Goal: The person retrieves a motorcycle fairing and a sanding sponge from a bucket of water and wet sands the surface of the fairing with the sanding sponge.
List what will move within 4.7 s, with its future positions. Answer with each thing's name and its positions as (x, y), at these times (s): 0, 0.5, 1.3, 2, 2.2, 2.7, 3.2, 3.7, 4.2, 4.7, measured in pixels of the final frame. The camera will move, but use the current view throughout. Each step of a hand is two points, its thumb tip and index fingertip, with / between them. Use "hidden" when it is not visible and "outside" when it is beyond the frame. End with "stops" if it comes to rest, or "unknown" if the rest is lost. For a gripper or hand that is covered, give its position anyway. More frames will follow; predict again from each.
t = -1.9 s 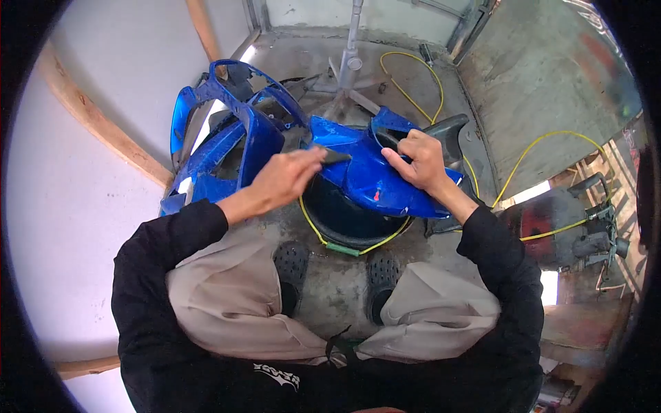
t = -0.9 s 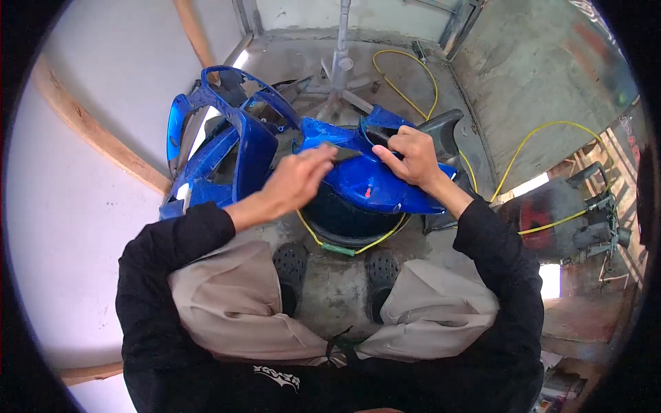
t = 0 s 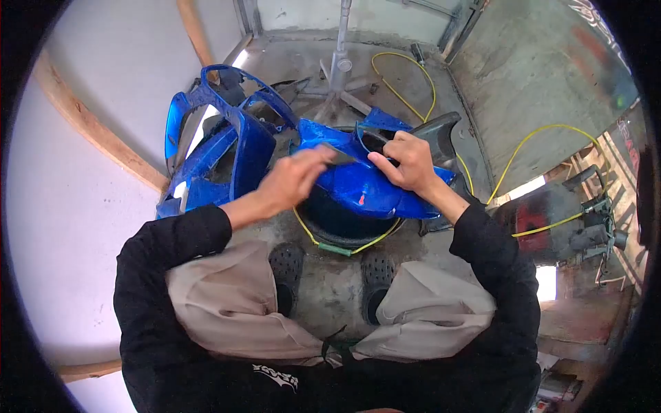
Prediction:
dark grey sanding sponge: (339, 157) (351, 180) (340, 156) (360, 172) (358, 167) (371, 203) (346, 165) (320, 154) (316, 152) (347, 175)
left hand: (322, 168)/(332, 156) (330, 194)/(343, 181) (322, 171)/(334, 152) (341, 184)/(353, 171) (335, 181)/(351, 168) (344, 205)/(362, 193) (323, 180)/(338, 164) (304, 166)/(314, 149) (304, 163)/(312, 150) (325, 184)/(336, 174)

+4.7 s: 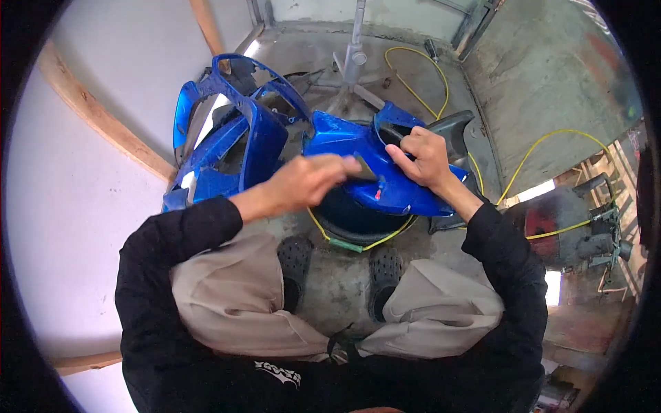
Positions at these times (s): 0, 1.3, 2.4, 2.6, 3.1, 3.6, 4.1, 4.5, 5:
small blue motorcycle fairing: (379, 164) (382, 181) (382, 163) (381, 165) (384, 159) (384, 161) (383, 162) stops
dark grey sanding sponge: (364, 170) (371, 165) (382, 187) (350, 140) (317, 126) (326, 130) (347, 159) (329, 149) (378, 187)
left hand: (341, 179)/(352, 169) (346, 177)/(364, 159) (355, 198)/(373, 182) (332, 148)/(339, 140) (312, 115)/(314, 103) (311, 129)/(313, 118) (329, 167)/(348, 153) (320, 161)/(335, 150) (356, 201)/(380, 195)

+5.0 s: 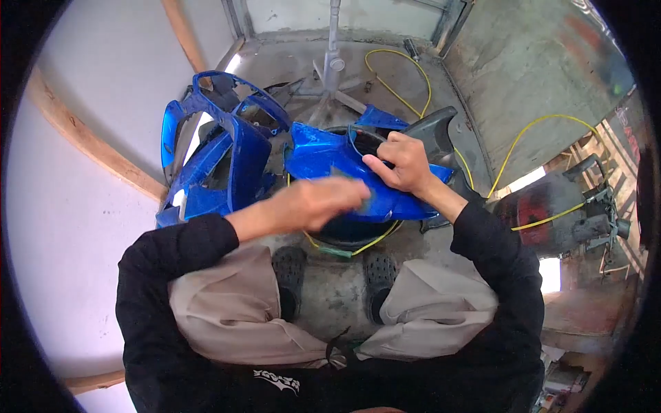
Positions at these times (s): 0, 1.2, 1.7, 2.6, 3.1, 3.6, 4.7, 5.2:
dark grey sanding sponge: (357, 192) (336, 168) (337, 164) (365, 198) (350, 182) (313, 156) (307, 156) (297, 29)
left hand: (338, 208)/(360, 200) (319, 176)/(329, 160) (322, 170)/(334, 158) (348, 203)/(366, 188) (338, 196)/(354, 179) (300, 168)/(313, 149) (296, 166)/(306, 153) (291, 20)/(288, 19)
right hand: (365, 160)/(386, 163) (368, 152)/(390, 157) (367, 150)/(390, 156) (366, 155)/(388, 160) (364, 157)/(387, 161) (367, 153)/(389, 159) (369, 148)/(391, 154) (370, 147)/(392, 152)

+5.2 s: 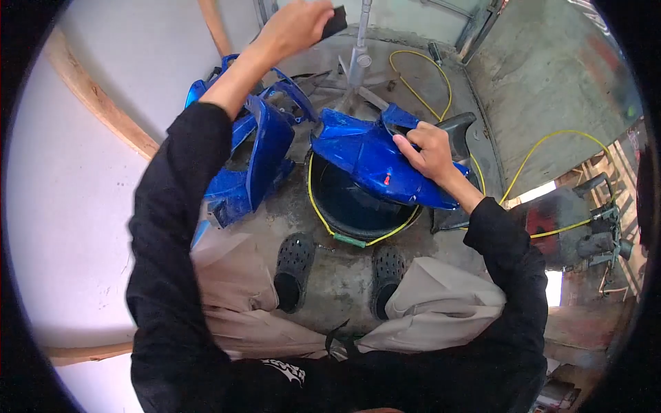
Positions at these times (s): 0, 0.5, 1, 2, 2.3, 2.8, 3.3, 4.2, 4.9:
dark grey sanding sponge: (334, 22) (329, 87) (355, 150) (356, 149) (357, 153) (354, 151) (347, 146) (377, 163) (399, 189)
left hand: (329, 13)/(326, 11) (330, 76)/(333, 74) (344, 157)/(345, 151) (348, 156)/(350, 150) (349, 157)/(348, 158) (348, 151)/(347, 155) (341, 155)/(343, 148) (365, 164)/(370, 164) (384, 188)/(385, 190)

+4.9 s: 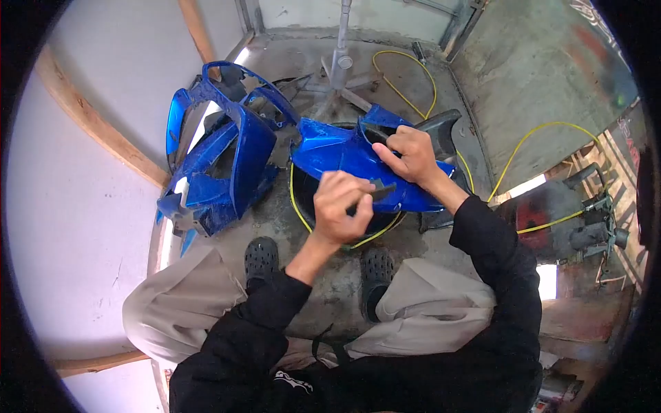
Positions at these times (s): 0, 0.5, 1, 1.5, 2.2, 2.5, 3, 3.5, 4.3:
dark grey sanding sponge: (380, 191) (323, 145) (313, 145) (343, 143) (338, 161) (338, 158) (317, 151) (334, 157) (319, 150)
left hand: (365, 191)/(366, 192) (318, 151)/(315, 148) (311, 151)/(311, 148) (337, 150)/(335, 148) (332, 170)/(332, 170) (325, 167)/(331, 155) (310, 161)/(313, 149) (324, 166)/(327, 158) (311, 157)/(313, 153)

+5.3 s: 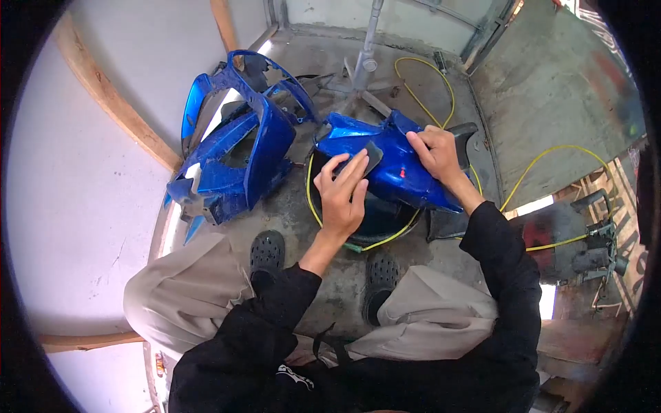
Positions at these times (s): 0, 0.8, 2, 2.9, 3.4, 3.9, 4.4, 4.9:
dark grey sanding sponge: (370, 157) (337, 148) (372, 158) (341, 146) (304, 141) (345, 144) (329, 137) (338, 142)
left hand: (364, 179)/(367, 160) (333, 161)/(332, 144) (355, 172)/(367, 156) (329, 157)/(326, 145) (313, 141)/(307, 133) (350, 158)/(350, 146) (330, 150)/(328, 139) (337, 153)/(338, 145)
right hand: (406, 136)/(420, 148) (407, 139)/(422, 139) (394, 128)/(410, 143) stops

